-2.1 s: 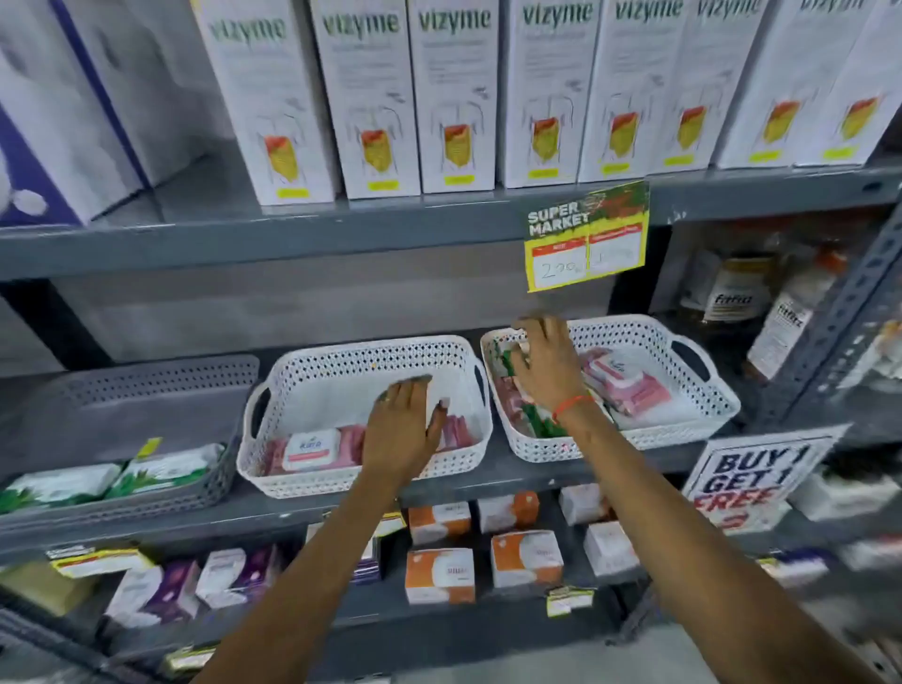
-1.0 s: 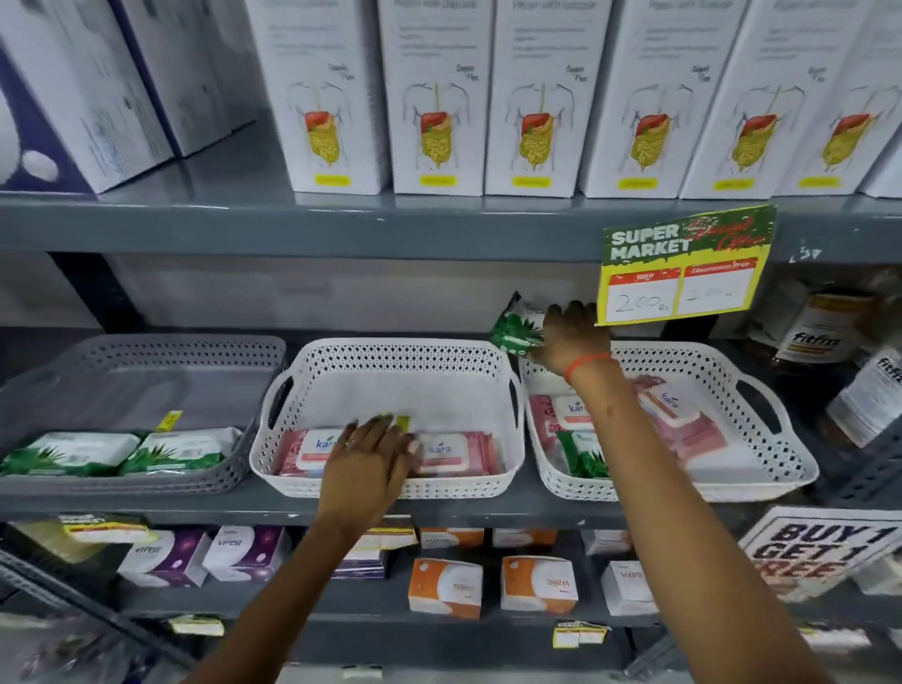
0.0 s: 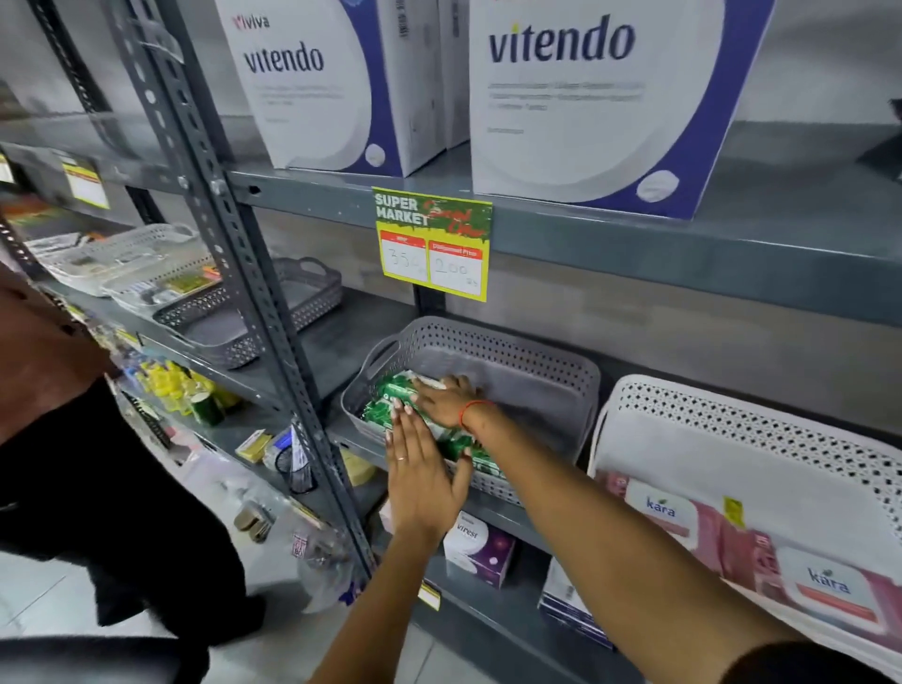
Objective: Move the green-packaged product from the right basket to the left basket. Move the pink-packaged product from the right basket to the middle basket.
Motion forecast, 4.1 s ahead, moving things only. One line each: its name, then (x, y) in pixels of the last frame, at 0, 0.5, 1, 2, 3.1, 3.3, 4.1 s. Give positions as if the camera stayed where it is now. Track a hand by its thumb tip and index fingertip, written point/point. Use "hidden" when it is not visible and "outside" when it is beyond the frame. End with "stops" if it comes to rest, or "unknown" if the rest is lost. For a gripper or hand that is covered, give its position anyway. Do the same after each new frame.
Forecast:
green wet wipes pack: outside outside outside outside (497, 424) (510, 418) (510, 418)
left hand: (463, 447)/(409, 410) (464, 445)/(409, 408) (631, 488)/(595, 436) (773, 573)/(710, 508) (485, 467)/(460, 435) (541, 483)/(509, 435) (745, 560)/(692, 495)
right hand: (416, 402)/(420, 387) (441, 410)/(432, 387) (603, 400)/(590, 364) outside (539, 435)/(490, 403) (587, 418)/(546, 386) outside

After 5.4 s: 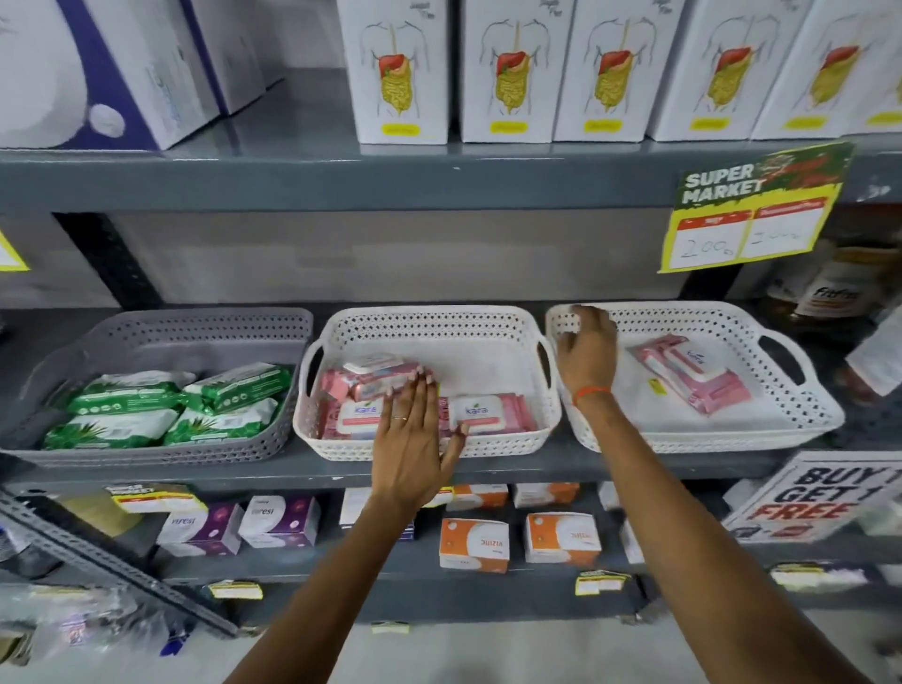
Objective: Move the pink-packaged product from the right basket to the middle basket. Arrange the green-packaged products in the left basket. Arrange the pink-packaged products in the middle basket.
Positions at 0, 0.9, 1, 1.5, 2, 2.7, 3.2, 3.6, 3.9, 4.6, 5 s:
green wet wipes pack: (130, 391) (130, 391) (130, 391) (130, 391) (130, 391) (147, 366) (159, 368) stops
green wet wipes pack: (238, 385) (238, 385) (238, 385) (238, 385) (238, 385) (238, 385) (231, 388) (244, 361) (248, 366) stops
pink Kara wipes pack: (371, 377) (371, 377) (371, 377) (371, 377) (371, 377) (371, 377) (371, 377) (371, 377) (371, 377) (361, 378) (369, 357)
pink Kara wipes pack: (691, 372) (622, 305) (570, 291) (467, 384) stops
left hand: (460, 425)/(426, 377) (460, 422)/(428, 387) (459, 421)/(426, 383) (389, 423)/(350, 379) (178, 422)/(130, 402) (154, 431)/(113, 414) (150, 433)/(110, 412) (147, 434)/(111, 414) (147, 436)/(113, 416) (303, 426)/(280, 391) (334, 422)/(309, 385)
right hand: (578, 343)/(589, 318) (619, 333)/(654, 307) (557, 332)/(579, 291) (491, 366)/(448, 357) (206, 364)/(197, 355) (160, 384)/(155, 352) (229, 399)/(213, 375) (247, 381)/(244, 341) (246, 387)/(253, 344) (372, 365)/(361, 340) (391, 375)/(377, 335)

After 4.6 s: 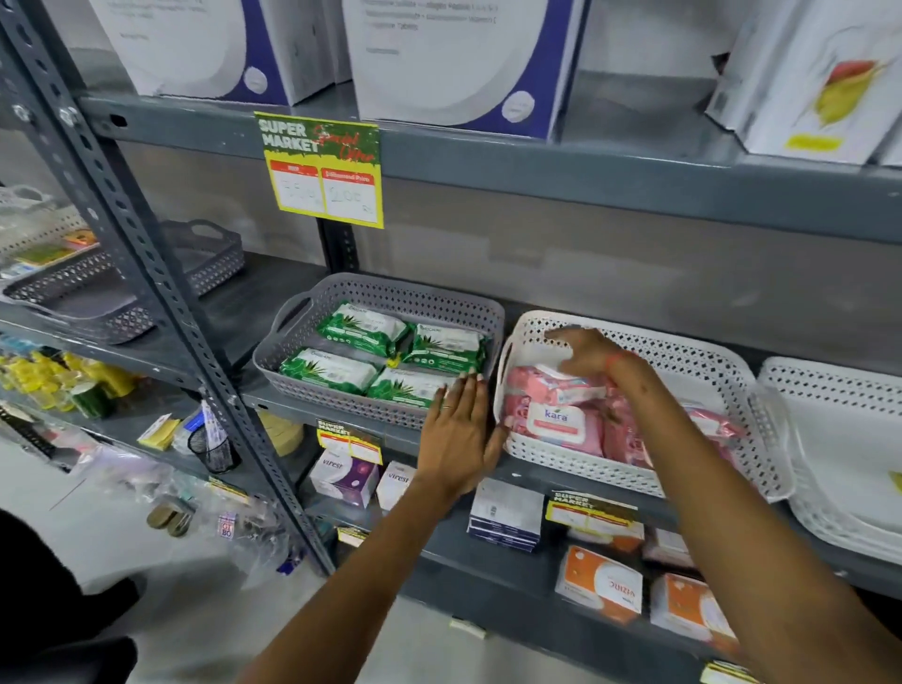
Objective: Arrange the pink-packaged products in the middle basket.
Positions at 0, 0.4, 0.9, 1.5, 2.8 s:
pink Kara wipes pack: (557, 384) (562, 364) (571, 372) (571, 372) (580, 373)
pink Kara wipes pack: (702, 424) (702, 424) (702, 424) (671, 382) (711, 390)
left hand: (509, 417)/(481, 377) (547, 423)/(509, 378) (541, 421)/(511, 374) (562, 430)/(544, 384) (567, 365)/(558, 327)
right hand: (565, 373)/(551, 344) (576, 387)/(564, 343) (588, 383)/(601, 343) (679, 408)/(661, 360) (598, 362)/(615, 330)

